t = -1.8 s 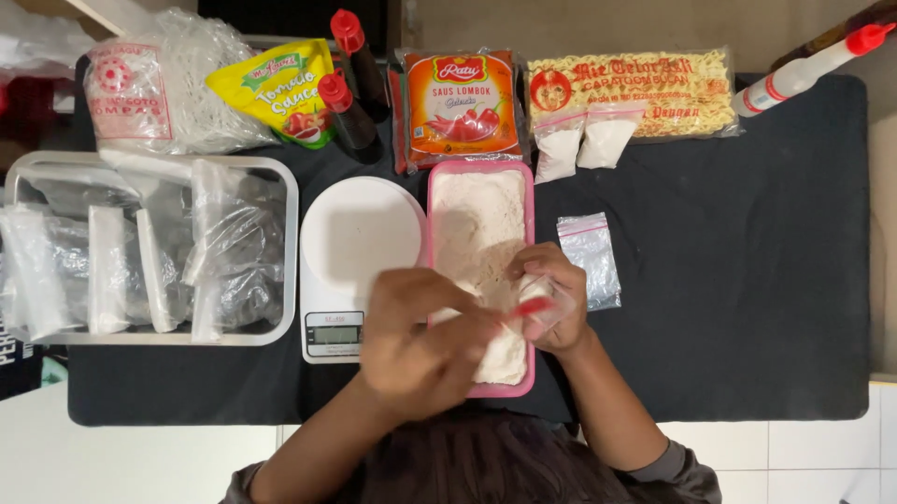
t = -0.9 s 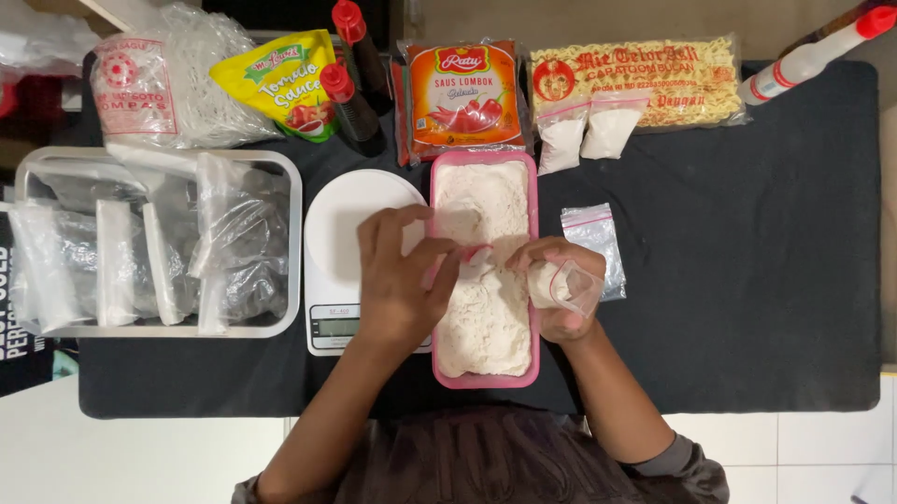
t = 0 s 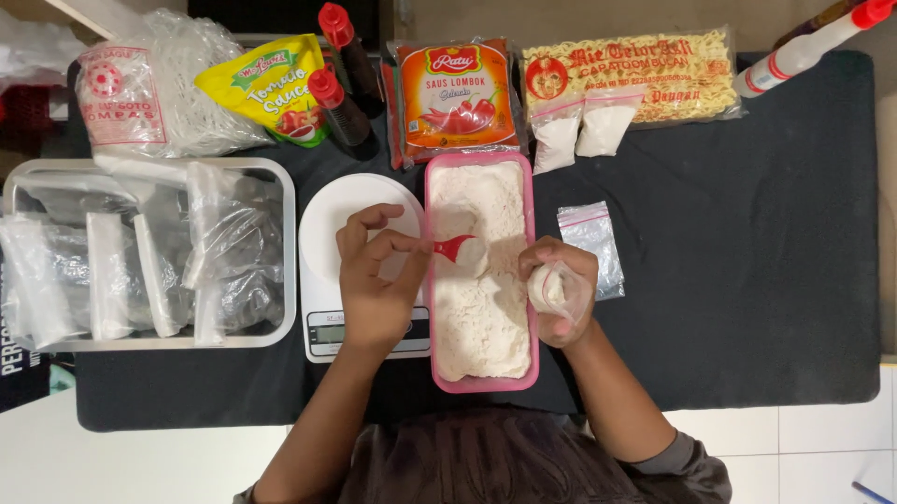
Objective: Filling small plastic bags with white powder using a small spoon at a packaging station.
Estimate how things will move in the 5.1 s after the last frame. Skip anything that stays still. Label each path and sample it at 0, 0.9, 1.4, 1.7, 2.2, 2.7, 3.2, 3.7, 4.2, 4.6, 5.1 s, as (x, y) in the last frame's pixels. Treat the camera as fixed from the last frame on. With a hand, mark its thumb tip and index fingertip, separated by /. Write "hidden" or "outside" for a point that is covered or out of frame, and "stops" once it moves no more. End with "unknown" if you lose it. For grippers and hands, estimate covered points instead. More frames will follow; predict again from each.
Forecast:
small red plastic spoon: (447, 248) (504, 281) (527, 283) (530, 282) (535, 295) (518, 307) (481, 273) (482, 275) (475, 276) (449, 259) (443, 254)
small zip bag with white powder: (556, 291) (520, 283) (536, 286) (541, 287) (539, 293) (535, 296) (580, 274) (566, 275) (552, 282) stops
left hand: (424, 243)/(425, 255) (496, 274)/(483, 290) (514, 299)/(520, 297) (521, 296)/(523, 297) (524, 316)/(525, 311) (495, 325)/(499, 313) (471, 264)/(467, 266) (475, 272)/(465, 273) (470, 270)/(461, 275) (422, 255)/(426, 269) (410, 250)/(420, 266)
right hand: (566, 338)/(543, 256) (500, 311)/(509, 246) (528, 318)/(516, 259) (528, 319)/(514, 268) (517, 300)/(509, 262) (533, 318)/(520, 268) (609, 308)/(568, 240) (551, 293)/(564, 235) (535, 318)/(546, 247) (528, 322)/(540, 245) (531, 331)/(540, 259)

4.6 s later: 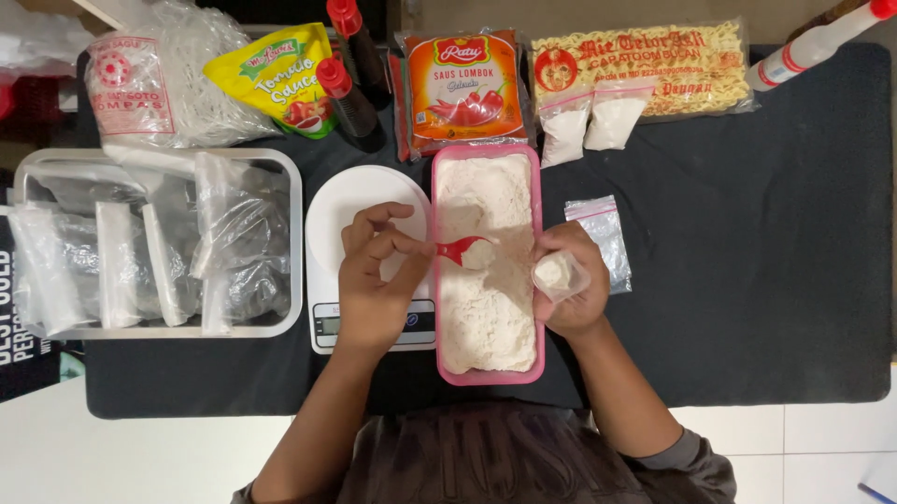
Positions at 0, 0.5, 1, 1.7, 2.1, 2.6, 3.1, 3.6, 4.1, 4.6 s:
small red plastic spoon: (454, 251) (449, 245) (502, 260) (538, 274) (538, 279) (545, 289) (542, 293) (539, 291) (457, 260) (432, 248)
small zip bag with white powder: (558, 274) (558, 279) (535, 273) (544, 280) (544, 280) (542, 286) (544, 290) (544, 289) (560, 267) (549, 265)
left hand: (427, 246)/(431, 261) (416, 241)/(426, 257) (482, 257)/(477, 270) (524, 289)/(527, 289) (514, 281)/(540, 285) (503, 279)/(554, 288) (523, 308)/(537, 303) (512, 309)/(525, 295) (443, 252)/(438, 256) (402, 239)/(404, 253)
right hand: (533, 314)/(546, 238) (536, 323)/(546, 251) (507, 305)/(523, 242) (530, 318)/(531, 249) (529, 326)/(526, 249) (532, 316)/(524, 261) (527, 306)/(526, 263) (532, 304)/(527, 264) (537, 294)/(557, 232) (543, 286)/(534, 231)

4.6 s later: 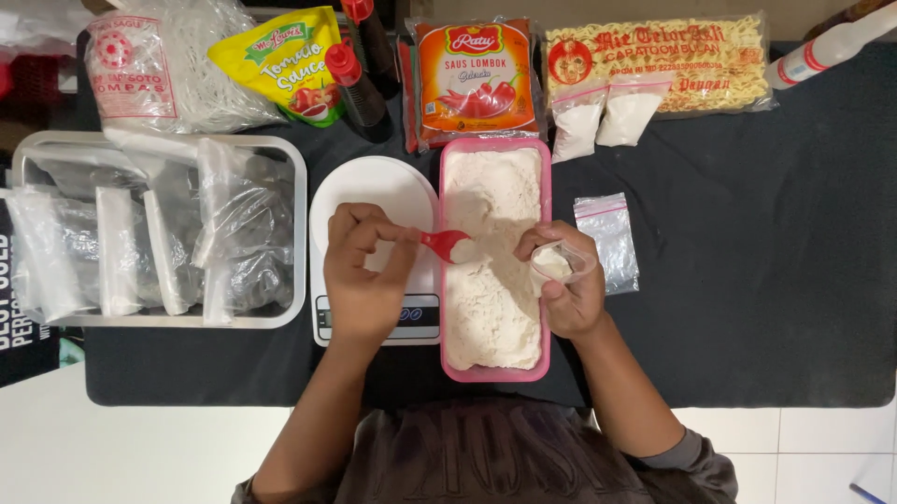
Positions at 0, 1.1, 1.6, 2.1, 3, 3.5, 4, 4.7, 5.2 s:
small red plastic spoon: (440, 244) (552, 271) (556, 279) (557, 291) (554, 305) (479, 250) (473, 248) (451, 245) (528, 268)
small zip bag with white powder: (558, 263) (550, 275) (550, 281) (552, 284) (550, 288) (588, 280) (563, 276) (552, 277) (544, 273)
left hand: (409, 233)/(411, 248) (530, 296)/(548, 291) (530, 308)/(557, 297) (529, 305)/(547, 301) (513, 318)/(542, 315) (467, 239)/(462, 241) (451, 236)/(451, 245) (411, 236)/(420, 253) (521, 273)/(510, 281)
right hand: (552, 284)/(543, 228) (525, 298)/(530, 242) (519, 311)/(532, 248) (531, 308)/(534, 251) (533, 322)/(529, 259) (584, 306)/(588, 251) (540, 295)/(552, 244) (521, 304)/(536, 241) (519, 306)/(535, 234)

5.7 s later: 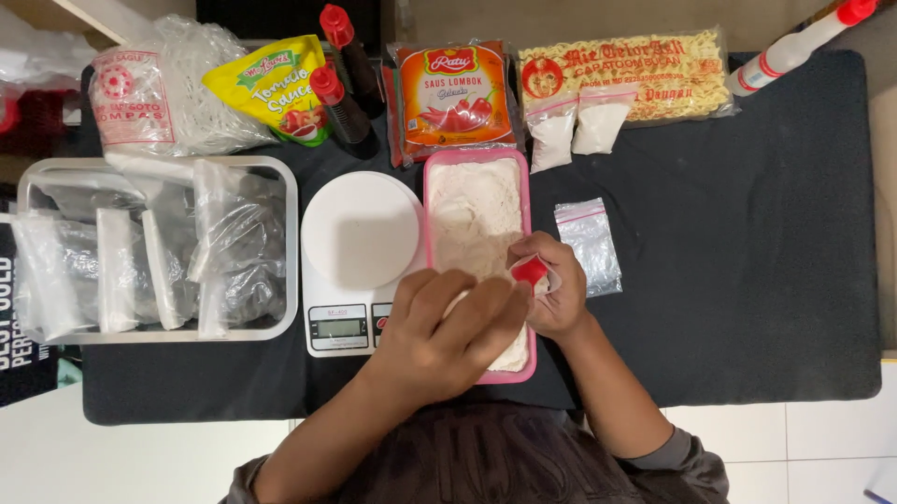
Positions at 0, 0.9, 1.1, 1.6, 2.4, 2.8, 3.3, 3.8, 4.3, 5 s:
small red plastic spoon: (527, 273) (528, 288) (531, 293) (530, 293) (443, 243) (478, 253) (439, 242) (431, 241) stops
small zip bag with white powder: (537, 277) (540, 283) (541, 282) (538, 285) (553, 279) (555, 280) (548, 285) (547, 283) (545, 280) (539, 275)
left hand: (512, 294)/(522, 299) (486, 311)/(524, 304) (489, 311)/(535, 302) (502, 305)/(519, 304) (416, 235)/(416, 235) (472, 250)/(465, 252) (406, 233)/(416, 246) (399, 231)/(407, 244) (392, 232)/(401, 246) (392, 234)/(401, 246)
right hand: (516, 286)/(517, 247) (518, 318)/(524, 254) (525, 324)/(524, 254) (527, 318)/(524, 258) (566, 326)/(536, 256) (550, 321)/(545, 251) (521, 311)/(535, 251) (527, 305)/(533, 249) (524, 296)/(526, 252) (514, 288)/(520, 247)

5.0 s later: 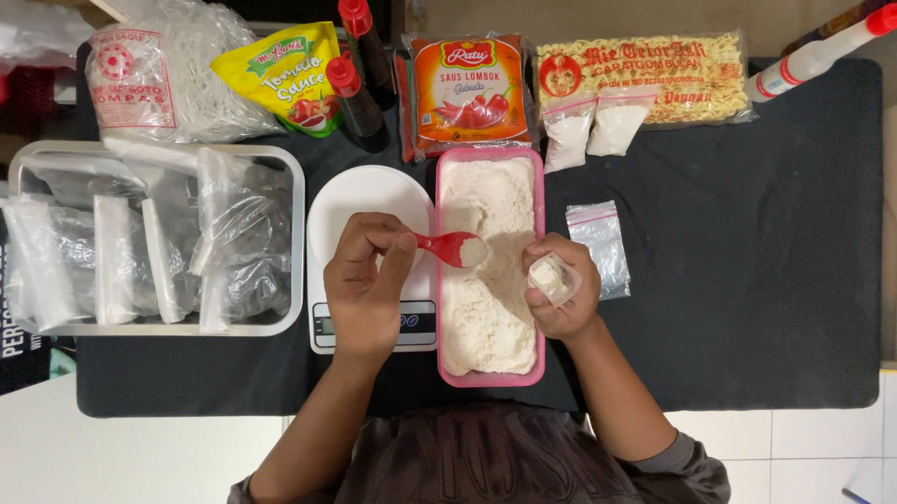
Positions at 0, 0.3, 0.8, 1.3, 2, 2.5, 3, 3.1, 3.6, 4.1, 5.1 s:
small red plastic spoon: (443, 246) (443, 245) (453, 249) (457, 250) (459, 250) (459, 251) (461, 253) (461, 253) (461, 254) stops
left hand: (406, 233)/(415, 246) (409, 236)/(416, 244) (420, 237)/(428, 247) (424, 239)/(433, 248) (427, 240)/(437, 250) (428, 241)/(436, 251) stops

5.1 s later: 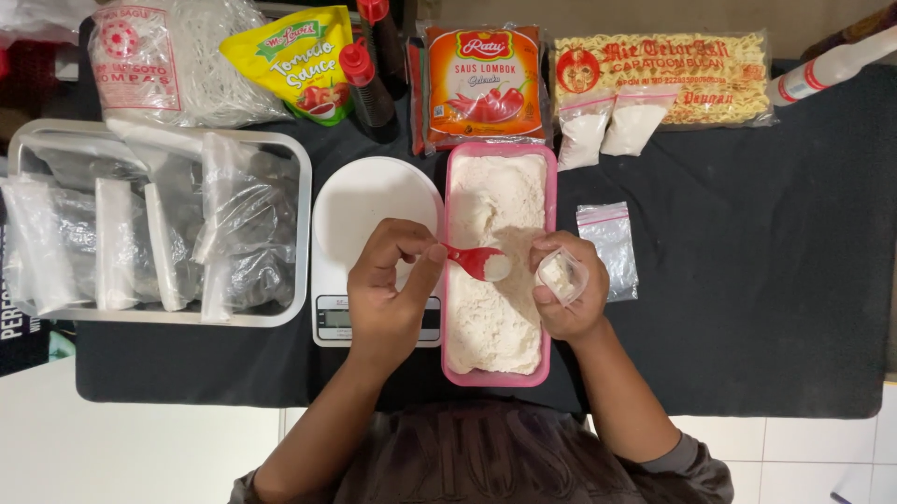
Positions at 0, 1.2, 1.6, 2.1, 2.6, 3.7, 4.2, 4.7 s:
small red plastic spoon: (468, 259) (474, 262) (456, 245) (483, 259) (520, 272) (472, 250) stops
small zip bag with white powder: (561, 276) (563, 291) (556, 295) (551, 291) (544, 286) (568, 289) stops
left hand: (437, 246)/(443, 254) (458, 251)/(455, 260) (420, 234)/(428, 249) (448, 246)/(452, 259) (502, 266)/(496, 277) (448, 239)/(444, 249) stops
right hand: (536, 288)/(540, 244) (546, 309)/(543, 257) (531, 314)/(533, 267) (531, 307)/(531, 270) (516, 301)/(526, 246) (542, 306)/(557, 255) (538, 304)/(559, 256) (532, 304)/(554, 257)

